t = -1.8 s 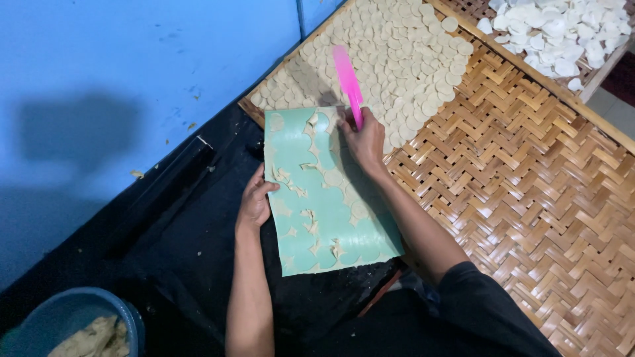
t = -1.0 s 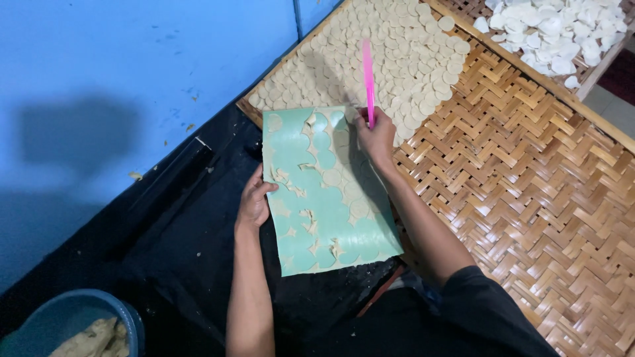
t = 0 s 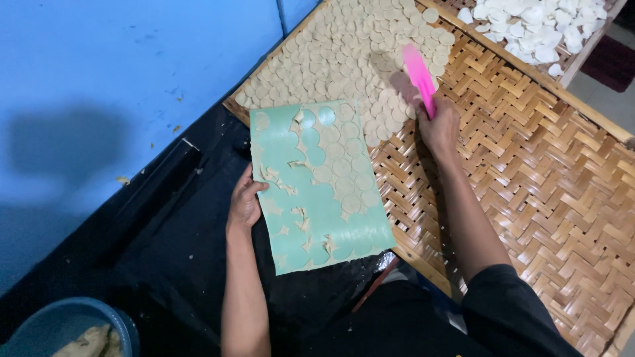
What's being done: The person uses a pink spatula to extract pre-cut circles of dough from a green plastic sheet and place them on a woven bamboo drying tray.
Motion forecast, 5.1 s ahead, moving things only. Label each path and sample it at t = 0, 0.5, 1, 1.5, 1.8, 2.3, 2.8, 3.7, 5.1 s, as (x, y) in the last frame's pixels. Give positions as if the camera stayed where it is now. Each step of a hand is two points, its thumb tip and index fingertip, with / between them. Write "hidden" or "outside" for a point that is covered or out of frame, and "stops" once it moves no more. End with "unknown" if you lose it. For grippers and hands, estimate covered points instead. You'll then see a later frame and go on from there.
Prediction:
pink spatula: (421, 78) (399, 100) (368, 145) (359, 146) (355, 146) (351, 143) (310, 115) (319, 117) (404, 89)
dough circle: (330, 134) (330, 134) (330, 134) (331, 134) (331, 131) (329, 130) (330, 135) hidden (406, 117)
right hand: (420, 109)/(427, 103) (410, 129)/(414, 123) (379, 169)/(385, 161) (372, 168)/(375, 167) (371, 166)/(371, 162) (370, 163)/(364, 169) (337, 134)/(336, 118) (343, 141)/(335, 134) (410, 118)/(418, 114)

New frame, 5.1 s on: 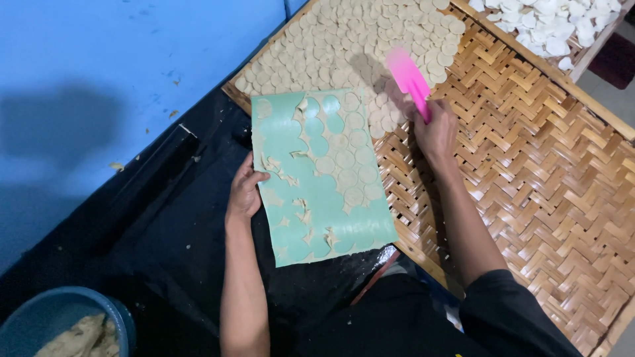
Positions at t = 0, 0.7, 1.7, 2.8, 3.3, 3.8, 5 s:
pink spatula: (410, 80) (376, 145) (359, 152) (418, 122) (457, 109) (459, 103) (451, 105)
dough circle: (338, 143) (338, 143) (332, 139) (396, 101) (433, 93) (439, 89) (432, 93)
right hand: (416, 110)/(424, 106) (393, 168)/(397, 158) (380, 168)/(379, 165) (423, 149)/(431, 142) (461, 136)/(471, 131) (469, 140)/(474, 118) (459, 140)/(464, 120)

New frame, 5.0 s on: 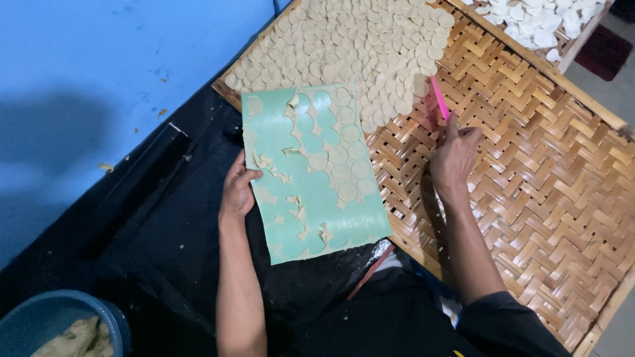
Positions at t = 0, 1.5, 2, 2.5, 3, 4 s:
pink spatula: (440, 98) (372, 123) (372, 121) (367, 127) (364, 120) (445, 99)
dough circle: (346, 116) (346, 116) (344, 114) (341, 112) (342, 100) (428, 79)
right hand: (449, 133)/(453, 113) (386, 145)/(387, 143) (386, 144)/(387, 138) (384, 151)/(377, 155) (386, 151)/(376, 148) (450, 124)/(455, 121)

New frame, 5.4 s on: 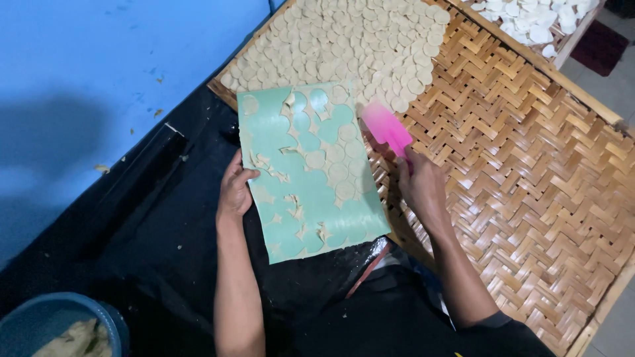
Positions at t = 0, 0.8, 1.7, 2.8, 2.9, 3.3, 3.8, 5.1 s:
pink spatula: (388, 129) (379, 142) (445, 96) (383, 116) (375, 115) (371, 113) (366, 109) (360, 116)
dough circle: (347, 132) (347, 133) (428, 75) hidden hidden hidden hidden hidden
right hand: (402, 161)/(406, 148) (395, 164)/(395, 160) (445, 127)/(453, 119) (401, 146)/(403, 135) (391, 145)/(393, 134) (384, 139)/(386, 133) (381, 130)/(380, 130) (379, 141)/(370, 142)

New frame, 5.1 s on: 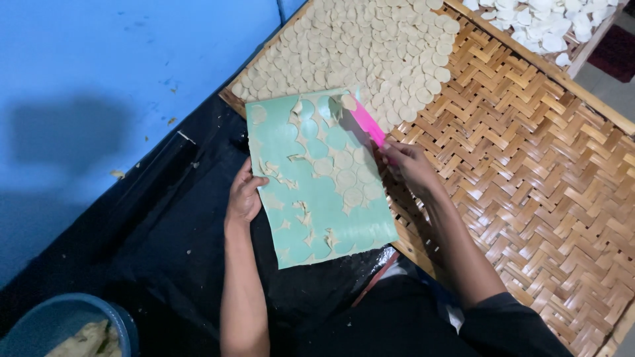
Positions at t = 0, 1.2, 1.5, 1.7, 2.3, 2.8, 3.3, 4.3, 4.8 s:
pink spatula: (367, 122) (313, 172) (314, 171) (337, 157) (399, 147) (394, 143) (387, 150) (359, 171) (352, 192)
green plastic sheet: (319, 178) (313, 178) (314, 177) (313, 178) (314, 203) (316, 206) (319, 207) (315, 207) (311, 206)
dough circle: (322, 167) (285, 169) (284, 165) (310, 146) (374, 134) (361, 130) (361, 138) stops
left hand: (266, 179)/(266, 154) (272, 181)/(264, 152) (276, 181)/(264, 155) (274, 181)/(263, 156) (274, 224)/(264, 198) (275, 231)/(263, 204) stops
right hand: (385, 147)/(376, 148) (338, 189)/(337, 180) (339, 189)/(337, 181) (360, 182)/(360, 173) (415, 172)/(418, 159) (415, 176)/(412, 153) (409, 175)/(409, 156) (388, 194)/(388, 182) (377, 215)/(376, 201)

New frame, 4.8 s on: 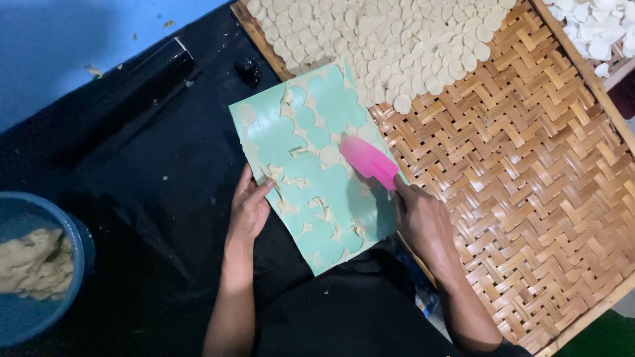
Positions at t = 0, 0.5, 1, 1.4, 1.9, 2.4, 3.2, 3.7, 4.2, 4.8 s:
pink spatula: (370, 162) (361, 164) (356, 173) (333, 175) (344, 162) (413, 121) (408, 125) (390, 155) (383, 155) (391, 142)
dough circle: (329, 155) (329, 156) (324, 161) (300, 166) (313, 149) (384, 102) stops
left hand: (271, 181)/(264, 149) (271, 182)/(263, 150) (271, 181)/(265, 151) (282, 182)/(279, 159) (287, 183)/(287, 180) (287, 182)/(284, 179) (280, 178)/(287, 177) (281, 179)/(282, 175) (279, 179)/(284, 177) (274, 175)/(282, 172)
right hand: (391, 194)/(393, 178) (387, 193)/(388, 180) (385, 200)/(377, 196) (362, 202)/(354, 198) (368, 195)/(364, 187) (425, 153)/(432, 142) (420, 162)/(426, 147) (410, 189)/(413, 174) (402, 187)/(405, 174) (390, 182)/(397, 176)

